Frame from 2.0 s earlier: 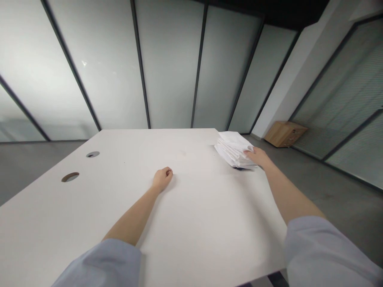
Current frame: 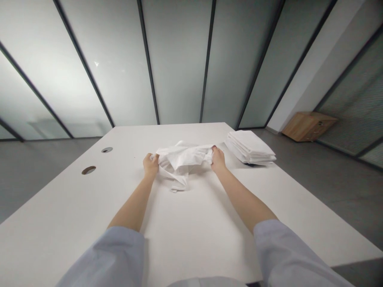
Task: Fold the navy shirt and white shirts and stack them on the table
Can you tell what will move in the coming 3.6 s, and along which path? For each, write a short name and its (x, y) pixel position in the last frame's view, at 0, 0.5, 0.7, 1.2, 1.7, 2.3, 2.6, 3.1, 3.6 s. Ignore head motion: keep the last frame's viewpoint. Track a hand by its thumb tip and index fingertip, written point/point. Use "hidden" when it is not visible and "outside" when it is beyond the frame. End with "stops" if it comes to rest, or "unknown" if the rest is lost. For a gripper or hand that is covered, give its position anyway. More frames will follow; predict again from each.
white shirt: (183, 159) (179, 164) (180, 167) (175, 159) (169, 164) (129, 166) (99, 166) (96, 171) (96, 171)
white shirt: (251, 143) (251, 143) (251, 143) (251, 143) (251, 143) (251, 143) (251, 143) (245, 142) (244, 136)
left hand: (156, 153)/(154, 159) (141, 156)/(134, 152) (175, 167)/(171, 157) unknown
right hand: (212, 146)/(210, 150) (222, 150)/(224, 145) (206, 163)/(208, 156) (213, 136)/(212, 135) (180, 162)/(178, 162) (207, 155)/(205, 158) (216, 153)/(214, 157) (246, 145)/(249, 141) (243, 132)/(240, 136)

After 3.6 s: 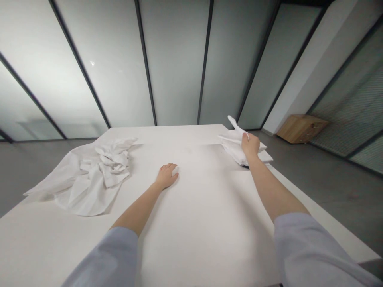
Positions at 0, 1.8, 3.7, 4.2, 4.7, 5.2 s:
white shirt: (242, 137) (184, 167) hidden (101, 144) (98, 174) (98, 174)
left hand: (176, 174)/(177, 166) (157, 155)/(155, 154) unknown
right hand: (242, 133)/(239, 137) (216, 151)/(211, 153) (207, 150)/(204, 153) (213, 156)/(211, 160) (216, 152)/(213, 154) (244, 153)/(243, 153)

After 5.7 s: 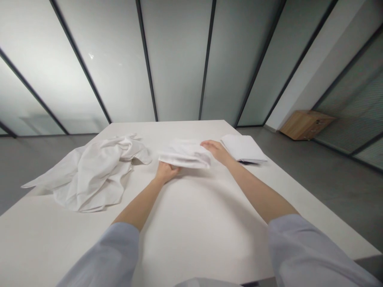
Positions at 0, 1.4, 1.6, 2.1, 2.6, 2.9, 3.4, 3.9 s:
white shirt: (186, 154) (195, 166) (192, 167) (189, 168) (197, 172) (189, 175) (185, 175) (179, 161)
left hand: (180, 167)/(175, 154) (180, 166)/(177, 168) (173, 164)/(169, 159) (163, 160)/(163, 158) (198, 175)/(200, 176) (187, 168)/(184, 160) (174, 158)/(177, 163) (136, 146)/(137, 143)
right hand: (203, 145)/(200, 146) (214, 148)/(213, 144) (200, 160)/(201, 156) (199, 158)/(199, 155) (190, 160)/(192, 165) (186, 162)/(185, 167) (189, 157)/(190, 164) (224, 143)/(223, 145)

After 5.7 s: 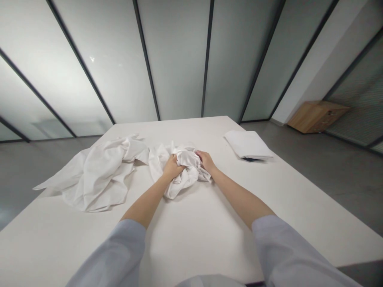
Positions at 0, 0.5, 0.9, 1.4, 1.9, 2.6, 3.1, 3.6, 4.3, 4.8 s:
white shirt: (181, 167) (140, 163) (109, 160) stops
white shirt: (248, 144) (248, 144) (248, 144) (248, 144) (244, 144) (209, 151) (187, 157) (184, 159) (173, 157) (185, 164)
right hand: (197, 152)/(195, 157) (206, 152)/(204, 157) (205, 153)/(204, 157) (212, 149)/(210, 151) (254, 150)/(261, 149) (204, 157)/(208, 152) (200, 153)/(199, 156) (210, 150)/(210, 158) (189, 167)/(184, 166) (204, 155)/(200, 158)

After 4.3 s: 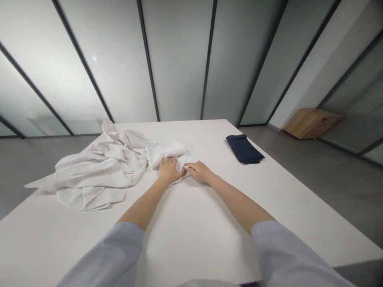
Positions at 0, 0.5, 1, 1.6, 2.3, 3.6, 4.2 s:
white shirt: (172, 158) (184, 165) (176, 161) (184, 162) (183, 157) (121, 152) (114, 154)
left hand: (185, 169)/(179, 162) (176, 159)/(182, 161) (144, 156)/(145, 153) (182, 167)/(177, 154) unknown
right hand: (187, 169)/(182, 168) (202, 157)/(199, 159) (194, 167)/(194, 161) (189, 170)/(190, 161) (223, 150)/(221, 151) (204, 156)/(202, 160) (227, 149)/(224, 150)

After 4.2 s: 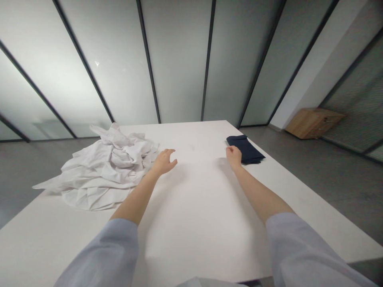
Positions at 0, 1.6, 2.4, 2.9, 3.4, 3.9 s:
navy shirt: (247, 149) (179, 161) (201, 163) (200, 163) (198, 161) (193, 160)
right hand: (228, 149)/(225, 150) (189, 178)/(188, 168) (238, 151)/(239, 150) (200, 164)/(195, 162) (242, 149)/(241, 149) (202, 166)/(202, 159)

